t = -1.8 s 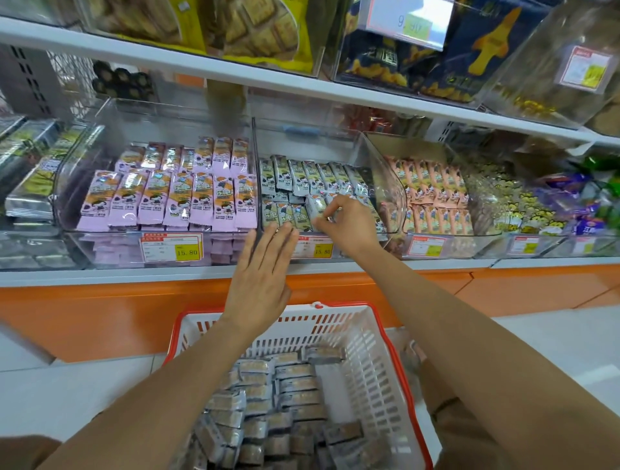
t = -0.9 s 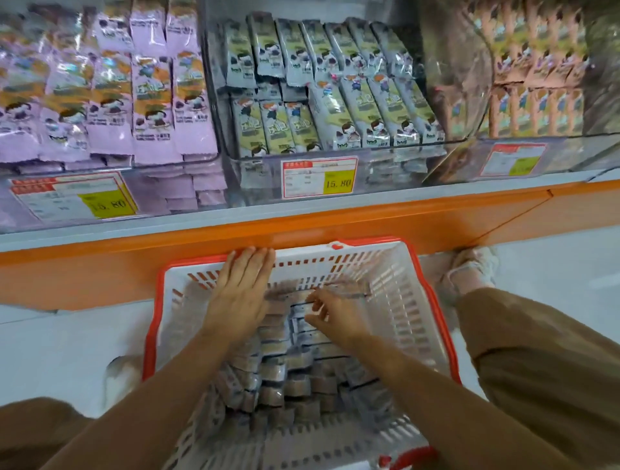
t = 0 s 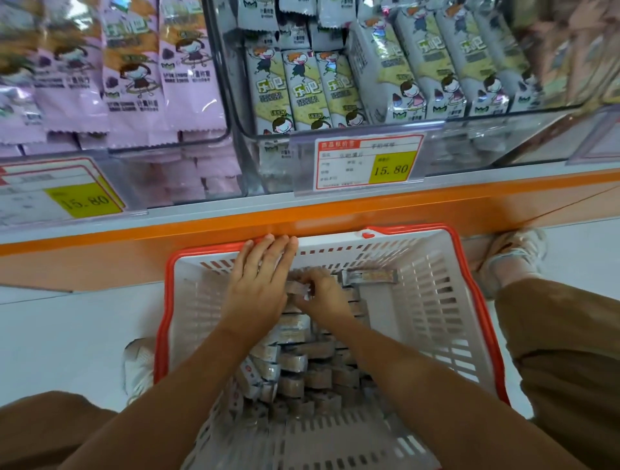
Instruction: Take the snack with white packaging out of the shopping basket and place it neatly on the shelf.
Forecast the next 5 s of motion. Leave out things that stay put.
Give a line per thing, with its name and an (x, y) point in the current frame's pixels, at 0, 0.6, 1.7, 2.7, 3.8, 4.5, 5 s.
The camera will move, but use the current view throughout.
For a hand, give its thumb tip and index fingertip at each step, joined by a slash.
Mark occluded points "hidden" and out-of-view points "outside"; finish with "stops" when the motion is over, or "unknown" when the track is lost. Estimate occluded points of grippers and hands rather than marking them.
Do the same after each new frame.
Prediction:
white and green snack packet: (296, 288) (324, 269) (345, 24) (350, 73) stops
white and green snack packet: hidden hidden hidden hidden hidden (267, 320) (305, 260)
left hand: (278, 274)/(285, 238) (322, 272)/(322, 248) (296, 213)/(294, 118) (281, 289)/(287, 237) (248, 293)/(259, 239) (238, 298)/(248, 242) (300, 290)/(299, 262)
right hand: (292, 294)/(297, 280) (328, 264)/(337, 245) (334, 44)/outside (322, 264)/(323, 256) (282, 321)/(286, 330) (278, 312)/(279, 319) (324, 263)/(325, 276)

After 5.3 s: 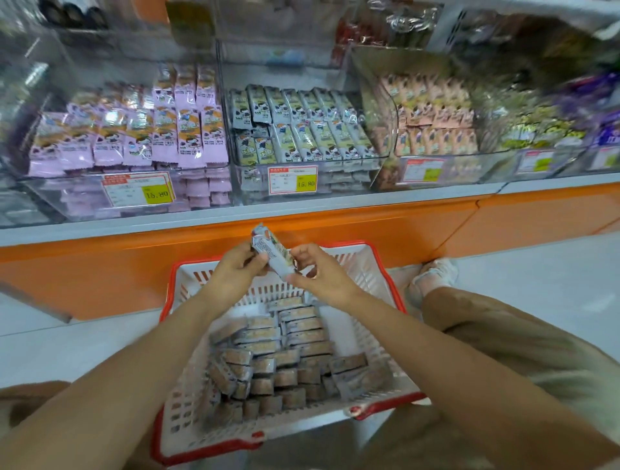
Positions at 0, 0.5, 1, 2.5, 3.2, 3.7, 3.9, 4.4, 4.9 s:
white and green snack packet: (274, 252) (293, 150) (265, 143) stops
white and green snack packet: hidden hidden hidden (283, 356) (291, 291) (279, 258) (281, 242) (254, 125) (248, 143)
left hand: (267, 254)/(274, 248) (241, 218)/(241, 175) (238, 227)/(241, 172) (235, 294)/(238, 253) (269, 288)/(266, 271) (277, 252)/(276, 241) (272, 240)/(279, 227) (225, 230)/(220, 170) (223, 232)/(220, 170)
right hand: (283, 275)/(289, 256) (302, 179)/(315, 161) (259, 144)/(266, 142) (295, 348)/(295, 341) (306, 286)/(300, 276) (290, 269)/(291, 239) (286, 262)/(290, 240) (254, 144)/(266, 112) (240, 138)/(248, 148)

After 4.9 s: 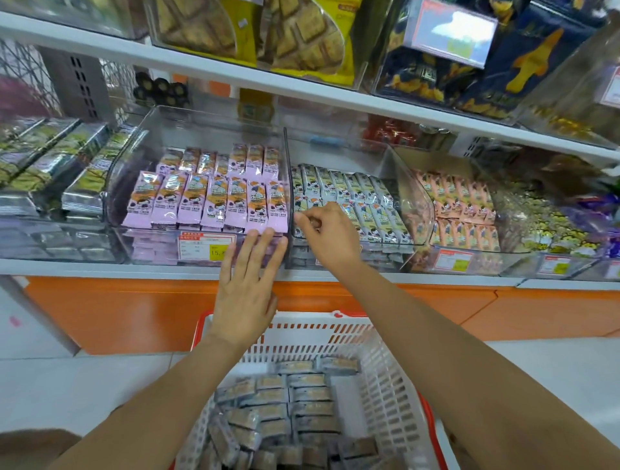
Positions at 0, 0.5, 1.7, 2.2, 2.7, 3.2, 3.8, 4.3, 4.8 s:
white and green snack packet: hidden (327, 408) (308, 405) (314, 372) (338, 319) (369, 282) (383, 193) (380, 183) (378, 182)
left hand: (265, 291)/(277, 237) (292, 317)/(302, 284) (284, 344)/(288, 314) (288, 360)/(299, 328) (334, 322)/(333, 316) (336, 278)/(342, 264) (314, 246)/(313, 217) stops
right hand: (299, 212)/(300, 219) (335, 279)/(329, 280) (320, 404)/(327, 395) (318, 367)/(326, 356) (341, 333)/(346, 315) (374, 300)/(382, 289) (389, 196)/(393, 201) (385, 188)/(394, 192) (385, 182)/(388, 186)

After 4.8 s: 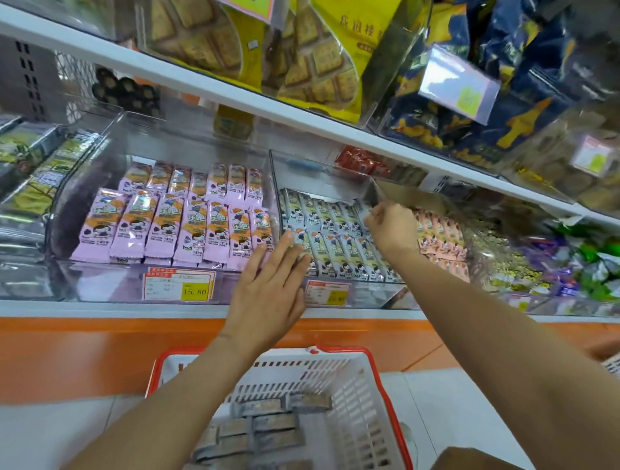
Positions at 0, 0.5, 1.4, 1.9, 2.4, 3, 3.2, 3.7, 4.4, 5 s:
white and green snack packet: (364, 215) (376, 221) stops
white and green snack packet: hidden (329, 411) (302, 397) (301, 399) (322, 377) (353, 326) (373, 266) (360, 214) stops
left hand: (299, 283)/(300, 252) (291, 369)/(299, 340) (256, 380)/(257, 349) (251, 393)/(259, 349) (307, 382)/(310, 359) (327, 337)/(330, 329) (311, 308)/(325, 280) (303, 301)/(311, 259) (303, 302)/(313, 260) (300, 369)/(307, 332)
right hand: (371, 216)/(374, 221) (337, 321)/(336, 322) (311, 398)/(310, 390) (309, 407)/(311, 393) (315, 377)/(322, 346) (354, 351)/(366, 335) (377, 290)/(389, 279) (366, 216)/(372, 215) (355, 218)/(359, 213) (344, 336)/(341, 340)

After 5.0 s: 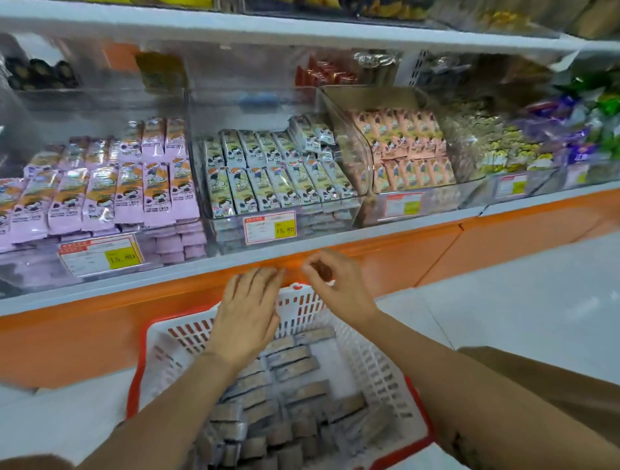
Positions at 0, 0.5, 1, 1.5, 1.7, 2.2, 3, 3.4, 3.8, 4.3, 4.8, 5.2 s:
white and green snack packet: (295, 369) (295, 369) (290, 370) (290, 347) (290, 330) (285, 290) (288, 133) (283, 136) (289, 139) stops
left hand: (272, 307)/(276, 271) (257, 329)/(255, 302) (256, 325)/(259, 294) (254, 337)/(257, 298) (265, 331)/(273, 303) (281, 292)/(280, 276) (241, 268)/(250, 206) (241, 253)/(253, 205) (243, 263)/(253, 204) (259, 323)/(268, 282) (247, 342)/(254, 299) (252, 330)/(257, 297)
right hand: (307, 265)/(304, 270) (310, 346)/(313, 338) (310, 370)/(311, 353) (295, 351)/(301, 340) (295, 324)/(298, 315) (292, 317)/(300, 289) (294, 143)/(299, 125) (283, 144)/(287, 134) (283, 148)/(285, 141) (303, 288)/(302, 288) (300, 353)/(304, 341) (305, 360)/(305, 345)

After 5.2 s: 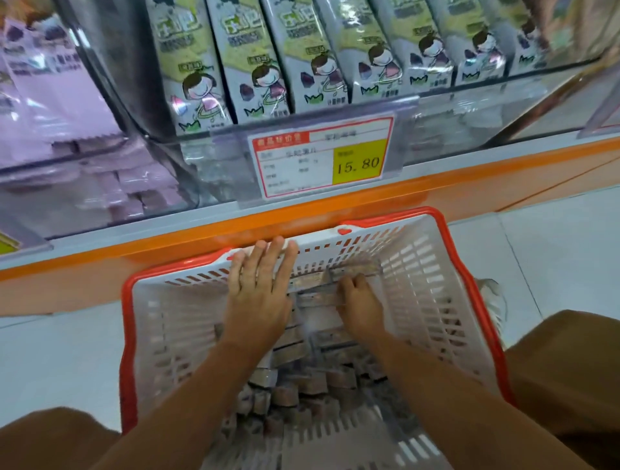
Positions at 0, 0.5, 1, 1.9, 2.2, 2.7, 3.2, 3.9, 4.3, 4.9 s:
white and green snack packet: (320, 298) (325, 285) (350, 279) outside outside outside stops
white and green snack packet: (334, 337) (334, 337) (334, 337) (334, 337) (334, 337) (334, 337) (334, 337) (333, 337) (333, 327) (337, 300)
left hand: (279, 282)/(285, 242) (289, 293)/(294, 246) (337, 274)/(334, 262) (239, 216)/(254, 92) (246, 208)/(262, 93) (269, 257)/(265, 148) (267, 307)/(268, 249) (269, 285)/(265, 242) (270, 295)/(265, 245) (327, 307)/(331, 271)
right hand: (344, 302)/(344, 283) (337, 278)/(341, 263) (358, 291)/(382, 226) outside outside (331, 52)/(315, 21) (337, 293)/(335, 284) (352, 332)/(352, 319) (337, 318)/(344, 306) (337, 294)/(351, 278)

